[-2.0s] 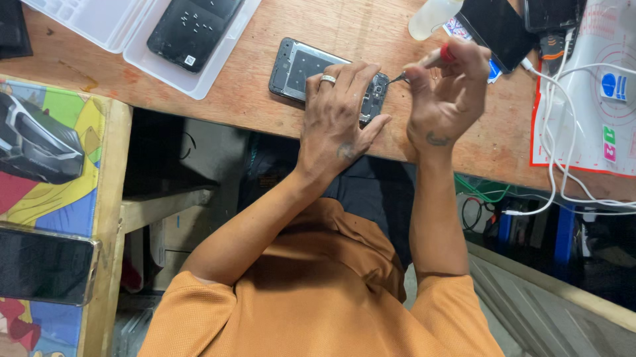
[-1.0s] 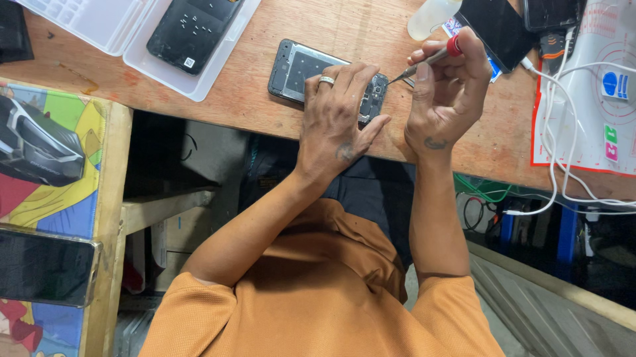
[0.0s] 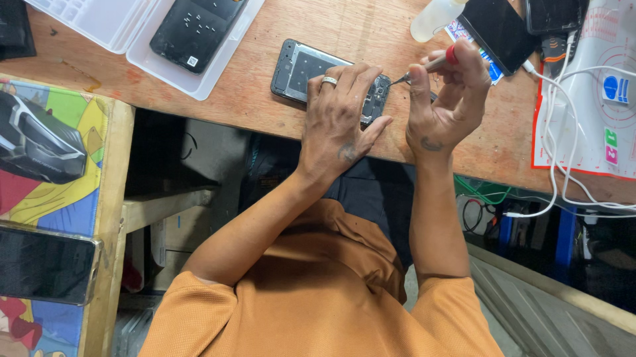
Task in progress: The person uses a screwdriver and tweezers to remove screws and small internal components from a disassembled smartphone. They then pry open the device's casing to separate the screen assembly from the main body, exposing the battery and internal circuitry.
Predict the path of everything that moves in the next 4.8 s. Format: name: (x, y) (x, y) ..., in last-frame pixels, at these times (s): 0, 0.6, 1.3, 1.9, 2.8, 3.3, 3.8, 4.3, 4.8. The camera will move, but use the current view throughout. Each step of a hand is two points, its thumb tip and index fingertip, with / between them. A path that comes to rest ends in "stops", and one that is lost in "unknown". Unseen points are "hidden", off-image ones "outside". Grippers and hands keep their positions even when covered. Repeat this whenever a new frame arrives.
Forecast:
red-capped precision screwdriver: (425, 67) (434, 63) (459, 70) (456, 70) (437, 68) (435, 67) (428, 69) (420, 73) (415, 80)
left hand: (389, 123)/(377, 70) (389, 123)/(377, 70) (386, 83)/(386, 88) (389, 64)/(391, 59) (369, 69)/(383, 62) (365, 71)/(382, 64) (366, 71)/(382, 64) (365, 74)/(383, 66) (366, 78)/(382, 67)
right hand: (413, 69)/(459, 45) (426, 64)/(478, 37) (456, 71)/(517, 48) (450, 72)/(512, 49) (430, 71)/(480, 46) (428, 70)/(477, 47) (420, 72)/(470, 42) (410, 77)/(444, 52) (412, 85)/(438, 66)

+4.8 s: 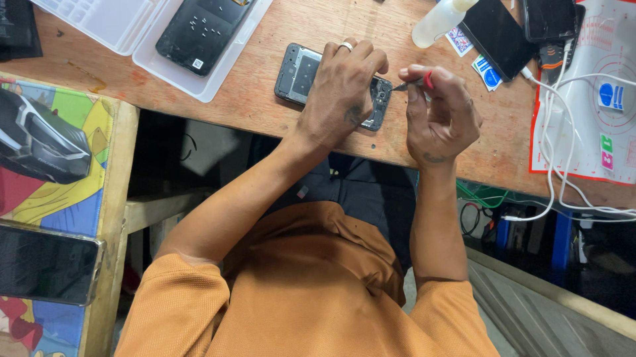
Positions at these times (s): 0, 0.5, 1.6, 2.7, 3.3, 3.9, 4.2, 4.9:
red-capped precision screwdriver: (413, 83) (422, 73) (430, 71) (414, 100) (433, 89) (475, 71) stops
metal tweezers: (425, 95) (425, 95) (425, 95) (425, 95) (448, 92) (428, 99) (426, 97) (427, 90)
left hand: (364, 81)/(381, 70) (363, 79)/(380, 71) (367, 80)/(380, 72) (359, 72)/(369, 66) stops
right hand: (411, 88)/(436, 69) (410, 85)/(454, 56) (415, 76)/(472, 48) (411, 104)/(416, 94) (451, 97)/(459, 88) (420, 106)/(412, 98) (419, 100)/(409, 98) (421, 100)/(411, 96)

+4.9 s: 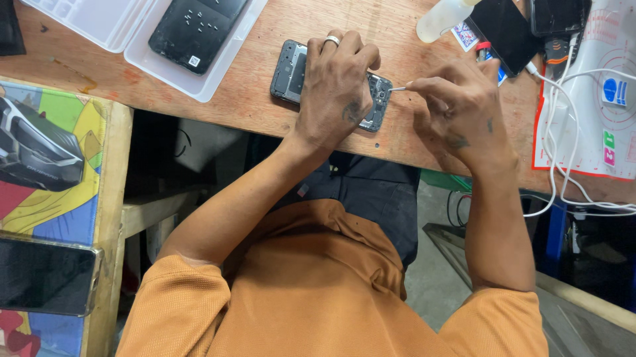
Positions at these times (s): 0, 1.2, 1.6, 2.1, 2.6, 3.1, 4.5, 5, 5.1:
metal tweezers: (429, 88) (431, 90) (430, 90) (431, 85) (427, 75) (428, 52) (449, 80) stops
left hand: (359, 71)/(371, 68) (359, 70)/(371, 67) (359, 69)/(370, 68) (361, 70)/(372, 68) (394, 84)/(400, 73) (403, 80)/(396, 76) (366, 71)/(390, 56) stops
right hand: (423, 98)/(414, 95) (428, 96)/(413, 96) (426, 97)/(410, 97) (432, 85)/(412, 96) (423, 74)/(418, 83) (434, 61)/(464, 18) (424, 76)/(437, 74) (426, 80)/(439, 78) (428, 80)/(439, 78)

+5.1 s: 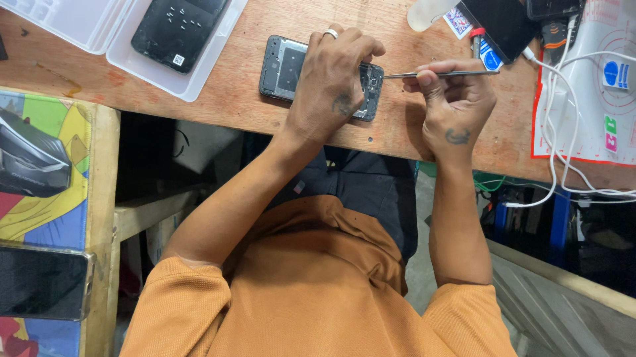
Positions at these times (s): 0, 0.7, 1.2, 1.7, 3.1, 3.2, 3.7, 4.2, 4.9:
red-capped precision screwdriver: (476, 58) (476, 58) (492, 55) (509, 24) (437, 57) (438, 56) (434, 53) stops
metal tweezers: (441, 74) (423, 53) (411, 74) stops
left hand: (359, 62)/(379, 48) (344, 48)/(367, 22) (347, 55)/(368, 35) (348, 57)/(369, 45) (350, 56)/(368, 49) stops
right hand: (421, 70)/(432, 68) (414, 72)/(430, 34) (456, 68)/(478, 55) (478, 45)/(493, 43) (417, 62)/(465, 28) (417, 62)/(466, 26) (404, 73)/(448, 27) (419, 52)/(450, 6) (409, 58)/(450, 9)

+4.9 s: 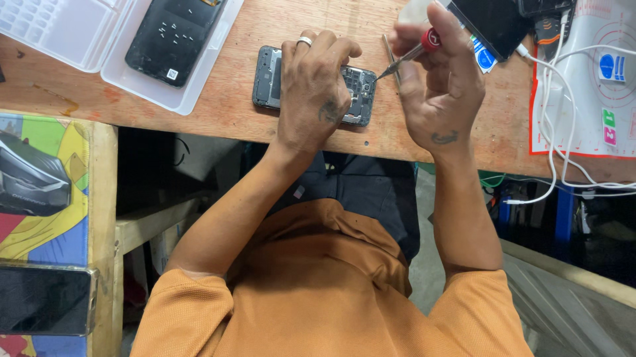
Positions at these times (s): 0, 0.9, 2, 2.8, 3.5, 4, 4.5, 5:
red-capped precision screwdriver: (408, 58) (475, 47) (411, 64) (409, 64) (405, 62) (408, 58) (407, 53) (402, 48)
left hand: (338, 62)/(355, 55) (376, 60)/(358, 72) (332, 40)/(345, 33) (332, 42)/(346, 36) (330, 45)/(346, 38) (331, 48)/(350, 39) (330, 51)/(350, 40) (338, 53)/(352, 45)
right hand: (395, 62)/(432, 12) (465, 43)/(540, 13) (400, 65)/(440, 23) (399, 66)/(435, 26) (397, 62)/(426, 22) (391, 63)/(423, 15) (407, 54)/(438, 13) (401, 47)/(430, 6)

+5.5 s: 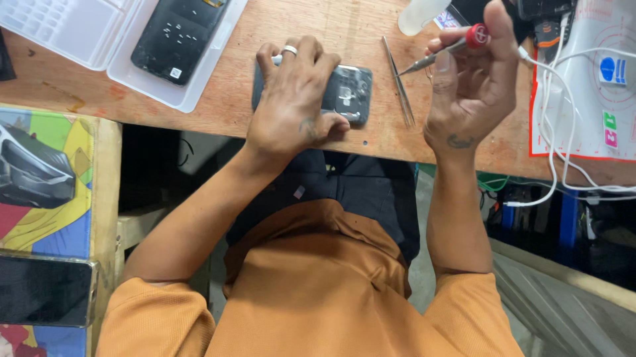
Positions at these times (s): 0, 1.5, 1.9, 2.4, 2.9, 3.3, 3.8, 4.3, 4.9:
opened dark smartphone: (312, 89) (303, 60) (305, 61) (304, 57) (306, 56) (303, 61) (306, 73) (317, 82) (312, 85)
red-capped precision screwdriver: (445, 54) (397, 81) (385, 90) (406, 85) (405, 83) (431, 76) (402, 71) (387, 69) (378, 71)
left hand: (351, 133)/(337, 58) (326, 61)/(332, 61) (330, 66)/(337, 72) (331, 67)/(339, 60) (330, 60)/(339, 58) (327, 44)/(343, 33) (335, 41)/(342, 33) (334, 57)/(341, 54) (340, 53)/(342, 49)
right hand: (443, 47)/(492, 10) (396, 63)/(392, 35) (380, 68)/(377, 49) (370, 77)/(386, 74) (372, 83)/(383, 67) (397, 61)/(403, 55) (378, 56)/(375, 45) (374, 51)/(379, 53) (369, 59)/(379, 58)

